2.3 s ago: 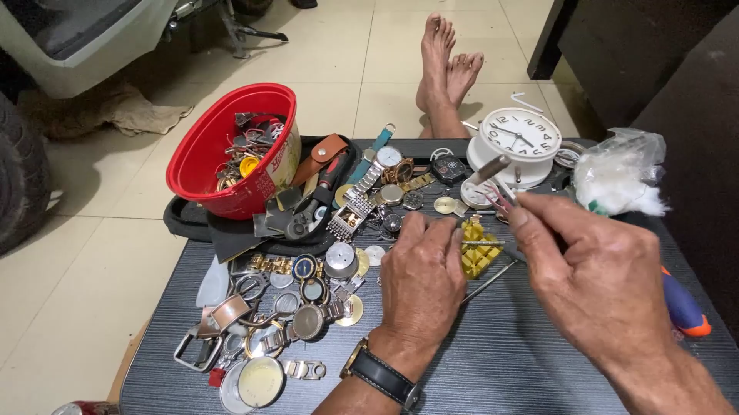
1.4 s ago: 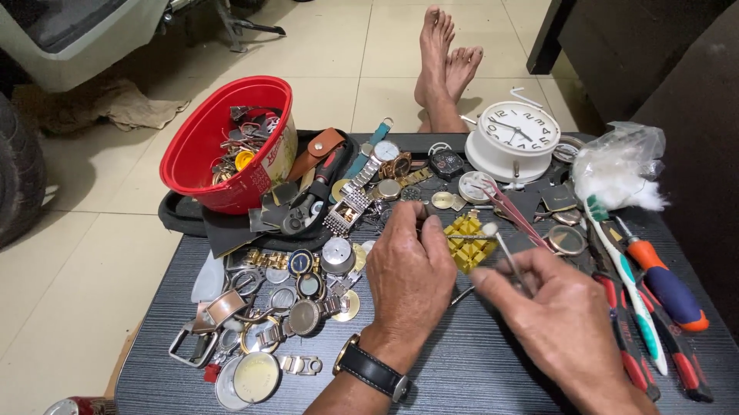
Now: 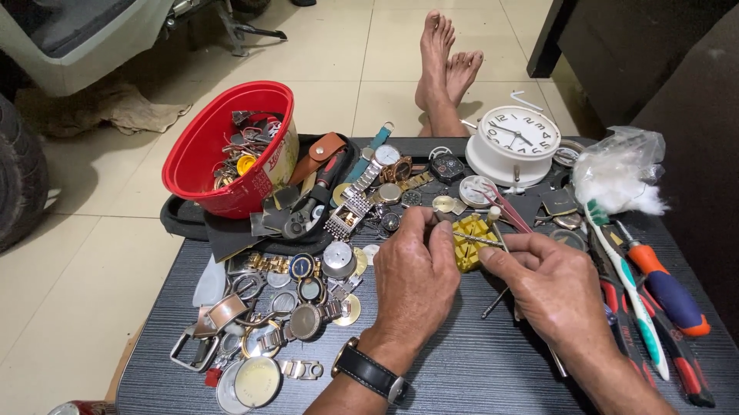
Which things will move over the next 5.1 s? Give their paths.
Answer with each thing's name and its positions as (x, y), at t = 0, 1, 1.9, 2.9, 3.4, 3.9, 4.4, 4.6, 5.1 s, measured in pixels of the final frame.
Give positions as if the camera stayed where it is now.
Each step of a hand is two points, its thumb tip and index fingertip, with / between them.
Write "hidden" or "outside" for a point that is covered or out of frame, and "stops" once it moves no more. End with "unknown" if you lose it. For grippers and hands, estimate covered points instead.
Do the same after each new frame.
small metal watchmaker's hammer: (506, 246) (507, 246) (507, 245) (504, 240) (502, 246) (502, 244) (513, 237) (519, 236) (505, 240)
yellow watch band holder block: (471, 243) (471, 243) (471, 243) (468, 240) (468, 238) (469, 238) (480, 233) (479, 228) (477, 227)
thin steel pin punch: (439, 216) (443, 215) (446, 215) (389, 208) (417, 211) (416, 210) (453, 201) (449, 191) hidden
left hand: (446, 228)/(444, 228) (446, 228)/(448, 221) (448, 230)/(450, 221) (399, 221)/(379, 175) (437, 234)/(436, 225) (436, 234)/(434, 234) (495, 242)/(474, 215) (503, 236)/(467, 218) (488, 221)/(473, 222)
right hand: (488, 260)/(499, 250) (490, 266)/(497, 250) (492, 266)/(497, 246) (492, 258)/(500, 243) (462, 268)/(494, 241) (462, 268)/(495, 242) (509, 258)/(507, 240) (513, 257)/(512, 240) (493, 253)/(492, 246)

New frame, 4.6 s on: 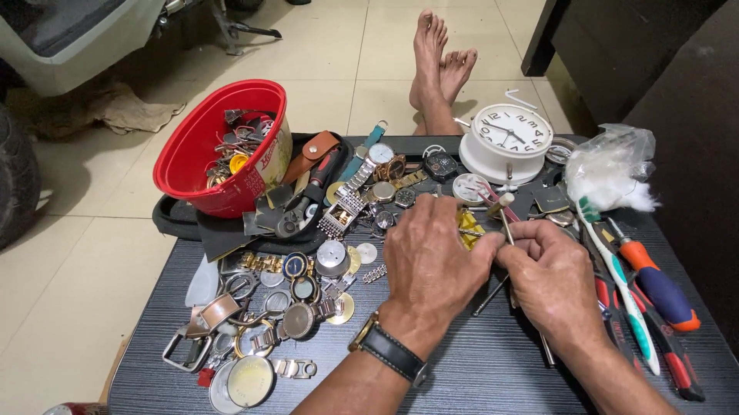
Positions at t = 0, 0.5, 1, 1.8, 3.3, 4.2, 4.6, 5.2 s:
small metal watchmaker's hammer: (509, 235) (495, 239) (493, 243) (490, 236) (509, 228) (506, 233) (506, 232) (513, 228)
yellow watch band holder block: (469, 228) (467, 227) (458, 230) (460, 247) stops
thin steel pin punch: (440, 191) hidden hidden hidden hidden (413, 205) stops
left hand: (493, 235)/(458, 217) (478, 221)/(463, 221) (478, 221)/(457, 230) (460, 200)/(466, 200) (452, 228)/(461, 224) (431, 235)/(440, 218) stops
right hand: (504, 256)/(503, 239) (484, 252)/(483, 245) (479, 264)/(483, 253) (485, 255)/(488, 248) (485, 238)/(485, 243) (481, 250)/(487, 240) (481, 249)/(487, 237) (487, 246)/(493, 232)

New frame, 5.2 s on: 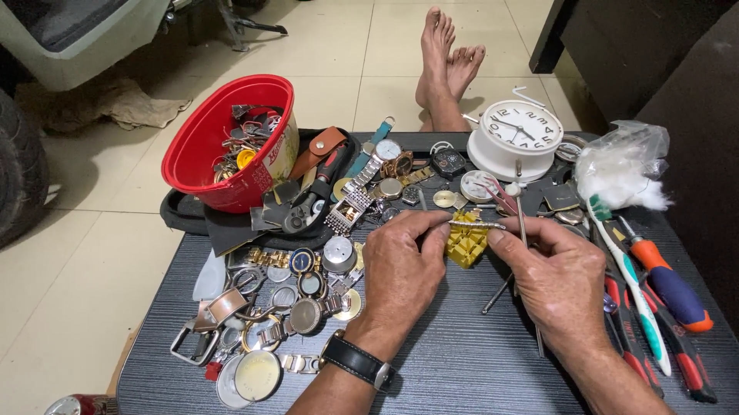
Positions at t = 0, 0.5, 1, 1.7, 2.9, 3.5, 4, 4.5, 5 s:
thin steel pin punch: (423, 201) (421, 201) (421, 201) (436, 211) (425, 201) (430, 196) (438, 204) (447, 208) (446, 211)
left hand: (441, 231)/(449, 217) (440, 232)/(447, 218) (442, 231)/(447, 220) (447, 241)/(452, 238) (450, 229)/(450, 229) (449, 226)/(450, 227) (450, 237)/(451, 244) (451, 241)/(451, 248) (450, 244)/(453, 246)
right hand: (496, 243)/(502, 228) (493, 246)/(497, 235) (499, 241)/(501, 233) (503, 240)/(503, 231) (508, 233)/(508, 228) (507, 234)/(510, 225) (508, 237)/(508, 230) (506, 240)/(505, 230) (496, 228)/(503, 234)

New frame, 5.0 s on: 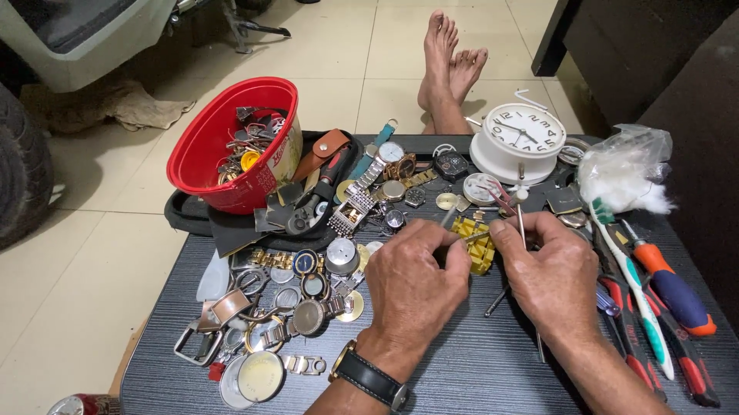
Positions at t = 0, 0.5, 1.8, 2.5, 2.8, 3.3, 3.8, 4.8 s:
small metal watchmaker's hammer: (522, 227) (518, 229) (502, 243) stops
thin steel pin punch: (449, 213) (433, 204) (408, 203) (441, 207) (445, 206) (445, 206) (445, 207) (453, 213)
left hand: (453, 246)/(456, 249) (445, 236)/(449, 222) (420, 217)/(393, 171) (449, 216)/(441, 212) (453, 216)/(443, 211) (454, 218)/(446, 215) (455, 218)/(445, 214) (461, 224)/(448, 214)
right hand: (499, 231)/(506, 237) (500, 231)/(506, 240) (459, 280)/(500, 223) stops

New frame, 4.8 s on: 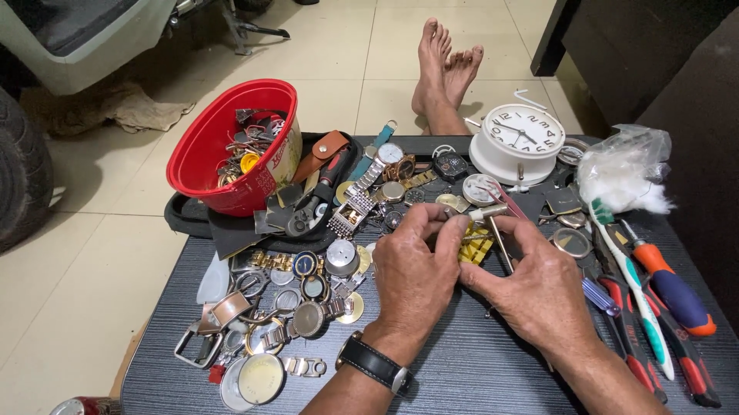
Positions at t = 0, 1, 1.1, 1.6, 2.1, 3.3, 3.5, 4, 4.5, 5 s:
small metal watchmaker's hammer: (501, 243) (515, 199) (504, 211) (511, 198) (525, 185) (517, 213) (523, 221) (517, 218) (516, 221) (513, 210)
thin steel pin punch: (451, 213) (468, 216) (469, 215) (468, 217) (467, 217) (463, 217) (469, 226) (468, 223) stops
left hand: (460, 224)/(447, 214) (470, 229)/(467, 221) (468, 230)/(468, 221) (469, 231)/(467, 223) (468, 232)/(465, 223) (473, 241)/(458, 216) (455, 247)/(452, 215) (475, 266)/(451, 218) (469, 234)/(462, 212) (467, 231)/(467, 222)
right hand: (461, 274)/(494, 225) (522, 214)/(525, 189) (516, 232)/(508, 209) (523, 211)/(517, 197) (529, 201)/(531, 176) (512, 231)/(506, 222) (521, 246)/(510, 221) (520, 239)/(506, 222) (502, 240)/(497, 229) (524, 231)/(512, 226)

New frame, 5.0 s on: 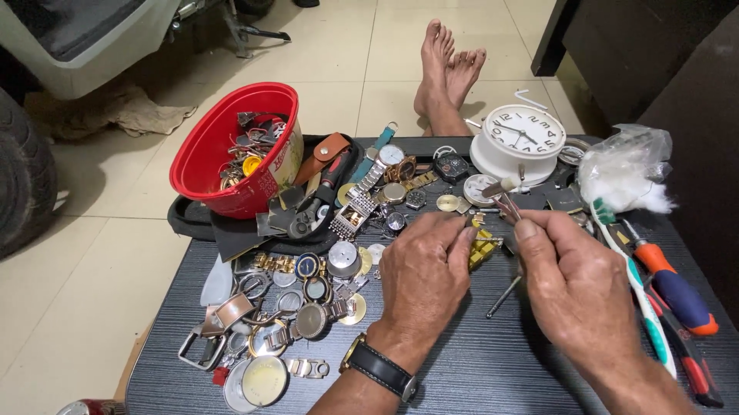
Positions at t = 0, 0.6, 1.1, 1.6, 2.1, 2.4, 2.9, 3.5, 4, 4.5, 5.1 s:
small metal watchmaker's hammer: (513, 212) (499, 216) (512, 235) (498, 239) (498, 239) (496, 235) (515, 208) (510, 193) (511, 198) (488, 201) (494, 199)
yellow watch band holder block: (480, 244) (480, 244) (480, 237) (476, 236) (478, 237) (479, 234) (479, 242) (479, 242) (465, 238) stops
thin metal link watch band: (486, 240) (486, 240) (485, 241) (483, 245) (484, 246) (484, 243) (485, 242) (485, 242) (472, 238) (460, 240) (462, 239)
left hand: (467, 233)/(467, 224) (463, 235)/(465, 226) (463, 235)/(463, 226) (465, 234)/(461, 229) (463, 225)/(461, 240) (464, 226)/(464, 231) (466, 227)/(466, 224) (468, 229)/(468, 228) (475, 245)/(449, 203) (477, 260)/(434, 200) (481, 259)/(439, 202)
right hand: (524, 233)/(512, 228) (516, 233)/(511, 228) (476, 254)/(508, 226) (473, 258)/(487, 248) (475, 263)/(480, 249) (478, 259)/(480, 252) (523, 229)/(524, 220) (534, 208)/(527, 197) (491, 222)/(490, 210) (474, 221)/(472, 228) (479, 225)/(475, 230)

